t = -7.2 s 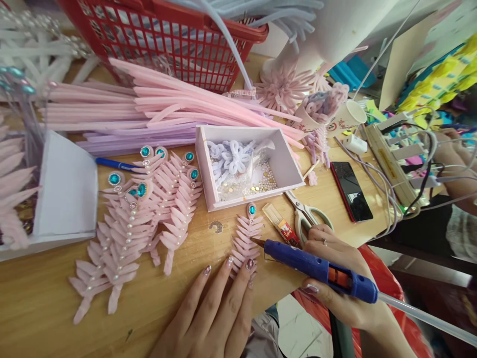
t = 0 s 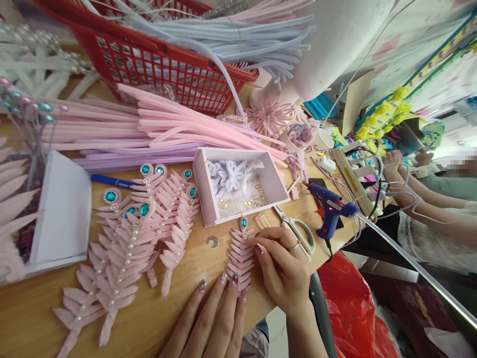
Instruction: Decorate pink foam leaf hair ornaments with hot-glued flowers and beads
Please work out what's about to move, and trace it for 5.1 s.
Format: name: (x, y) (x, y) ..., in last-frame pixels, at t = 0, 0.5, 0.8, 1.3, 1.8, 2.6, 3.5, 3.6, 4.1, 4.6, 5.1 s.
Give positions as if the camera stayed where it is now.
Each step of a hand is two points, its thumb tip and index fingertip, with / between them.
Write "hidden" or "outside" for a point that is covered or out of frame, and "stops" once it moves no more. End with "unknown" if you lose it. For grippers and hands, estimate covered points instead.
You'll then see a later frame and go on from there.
right hand: (260, 244)/(245, 243) (265, 242)/(250, 241) (280, 252)/(266, 254) (276, 265)/(264, 266) (276, 264)/(259, 263) (276, 265)/(257, 265) (347, 273)/(300, 249) (453, 269)/(371, 235) unknown

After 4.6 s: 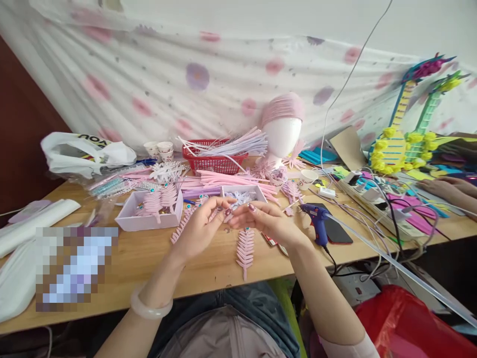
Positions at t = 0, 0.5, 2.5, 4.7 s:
left hand: (234, 211)/(227, 211) (224, 204)/(220, 208) (205, 215)/(201, 208) (289, 228)/(296, 233)
right hand: (248, 206)/(229, 216) (259, 208)/(252, 201) (269, 205)/(265, 210) (305, 240)/(295, 254)

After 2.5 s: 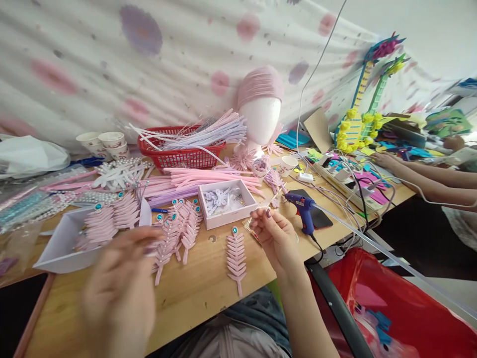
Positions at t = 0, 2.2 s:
left hand: (180, 244)/(174, 231) (297, 250)/(305, 253)
right hand: (263, 213)/(256, 215) (304, 244)/(291, 258)

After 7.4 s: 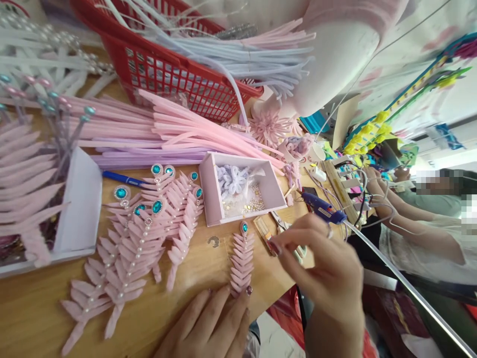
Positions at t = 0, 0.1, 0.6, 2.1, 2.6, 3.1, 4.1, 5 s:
right hand: (276, 236)/(272, 241) (266, 254)/(263, 260) (254, 255)/(248, 254) (265, 193)/(259, 202) (267, 197)/(261, 202) (252, 263)/(248, 266) (259, 263)/(248, 267) (260, 265)/(244, 265)

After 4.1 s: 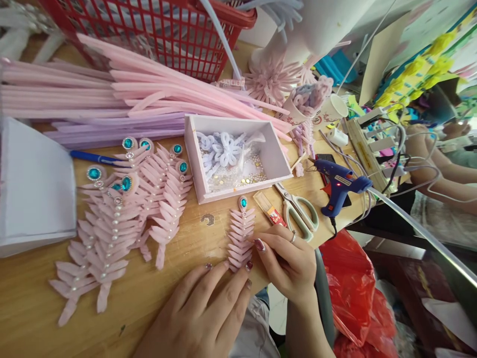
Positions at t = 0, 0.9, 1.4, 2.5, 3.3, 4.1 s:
blue hot glue gun: (339, 181) (339, 181) (339, 181) (347, 276) (313, 268) (319, 277)
left hand: (235, 306)/(252, 283) (236, 308)/(253, 283) (236, 309)/(251, 285) (237, 313)/(255, 292) (235, 316)/(252, 291) (238, 318)/(255, 296)
right hand: (259, 239)/(245, 243) (259, 241)/(241, 242) (360, 219)/(356, 239) (324, 294)/(320, 275) (297, 291)/(302, 270) (304, 303)/(304, 277)

